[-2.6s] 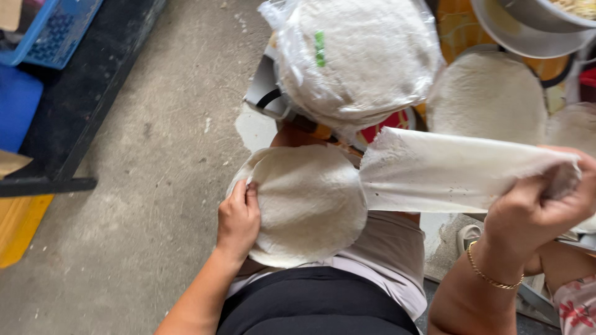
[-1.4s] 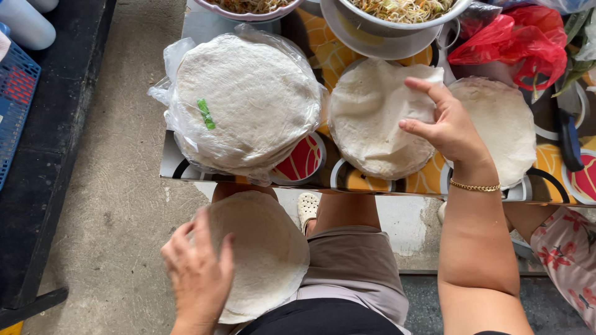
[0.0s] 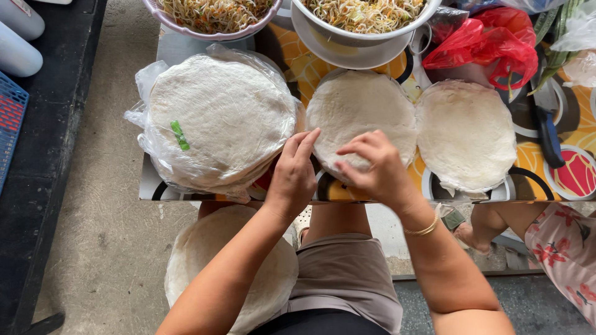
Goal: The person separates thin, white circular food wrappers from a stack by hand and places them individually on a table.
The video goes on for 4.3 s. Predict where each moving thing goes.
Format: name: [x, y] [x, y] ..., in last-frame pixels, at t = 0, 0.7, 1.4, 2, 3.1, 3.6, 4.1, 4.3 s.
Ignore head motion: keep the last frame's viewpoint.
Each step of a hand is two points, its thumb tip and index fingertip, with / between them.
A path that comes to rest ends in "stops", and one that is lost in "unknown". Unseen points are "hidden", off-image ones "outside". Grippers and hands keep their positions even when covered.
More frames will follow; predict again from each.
left hand: [304, 159]/[316, 129] [200, 266]/[199, 252] [180, 292]/[165, 277] [195, 261]/[190, 253] [193, 278]/[190, 259] [199, 279]/[200, 267] [244, 301]/[237, 283] [237, 290]/[236, 275]
right hand: [339, 163]/[341, 152] [332, 168]/[333, 163] [336, 164]/[338, 165] [250, 269]/[243, 262] [325, 186]/[322, 170] [325, 192]/[319, 190] [258, 255]/[257, 248] [263, 253]/[260, 248]

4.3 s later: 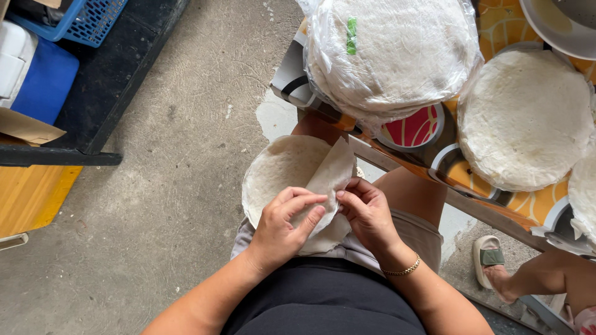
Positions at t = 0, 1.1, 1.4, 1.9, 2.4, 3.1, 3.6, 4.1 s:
thin white round wrapper: [328, 186] [310, 189] [329, 186] [330, 190] [329, 205] [330, 198] stops
left hand: [322, 212]/[324, 199] [280, 185]/[284, 181] [306, 205]/[314, 195] [306, 204]/[312, 192] [313, 202]/[311, 186] [315, 202]/[310, 173] [316, 201]/[311, 174] [311, 199]/[311, 175]
right hand: [343, 194]/[342, 188] [306, 240]/[289, 229] [308, 206]/[322, 207] [321, 201]/[325, 207] [327, 203]/[332, 206] [320, 198]/[319, 188] [329, 191]/[326, 187] [335, 188]/[332, 183]

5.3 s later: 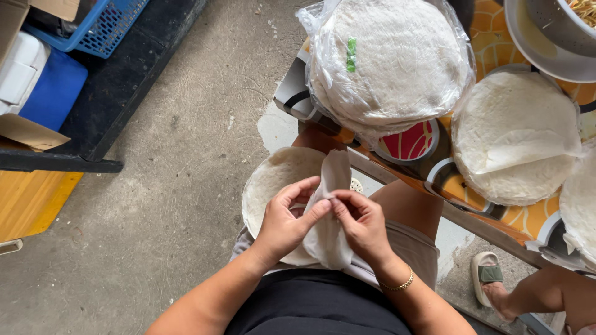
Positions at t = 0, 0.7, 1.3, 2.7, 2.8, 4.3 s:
thin white round wrapper: [332, 212] [340, 214] [338, 210] [344, 211] [344, 214] [488, 200]
thin white round wrapper: hidden [317, 217] [322, 222] [326, 218] [326, 221] [335, 181]
left hand: [323, 205]/[319, 184] [313, 195]/[319, 189] [324, 205]/[328, 185] [325, 206]/[332, 184] [325, 202]/[331, 183] [301, 145]/[300, 154]
right hand: [335, 203]/[329, 198] [351, 189]/[347, 184] [326, 208]/[333, 185] [349, 179]/[351, 177] [349, 180]/[350, 179] [539, 185]/[516, 191]

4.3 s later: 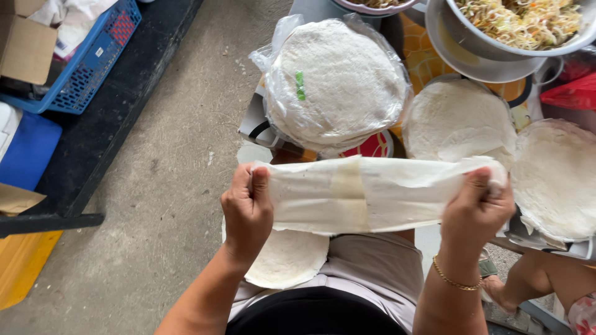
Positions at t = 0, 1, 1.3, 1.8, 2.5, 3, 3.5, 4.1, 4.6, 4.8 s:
thin white round wrapper: [419, 193] outside outside [526, 104] [467, 115] [480, 119] stops
thin white round wrapper: [303, 195] [330, 85] [330, 85] [330, 85] [330, 85] [330, 85] [347, 97] [513, 92] [452, 124] [451, 125]
left hand: [262, 167]/[265, 176] [454, 171]/[429, 145] [440, 208]/[456, 182] [436, 212]/[457, 182] [433, 214]/[448, 190] [402, 181]/[416, 168] [354, 153]/[356, 142] [450, 70]/[466, 57] [399, 159]/[420, 149] [399, 161]/[419, 150]
right hand: [485, 168]/[468, 177] outside [581, 78]/[586, 47] [493, 83]/[501, 46] [485, 129]/[493, 100] [469, 146]/[492, 114] [374, 167]/[394, 126] [572, 87]/[586, 79] [484, 172]/[482, 164] [482, 171]/[480, 163]

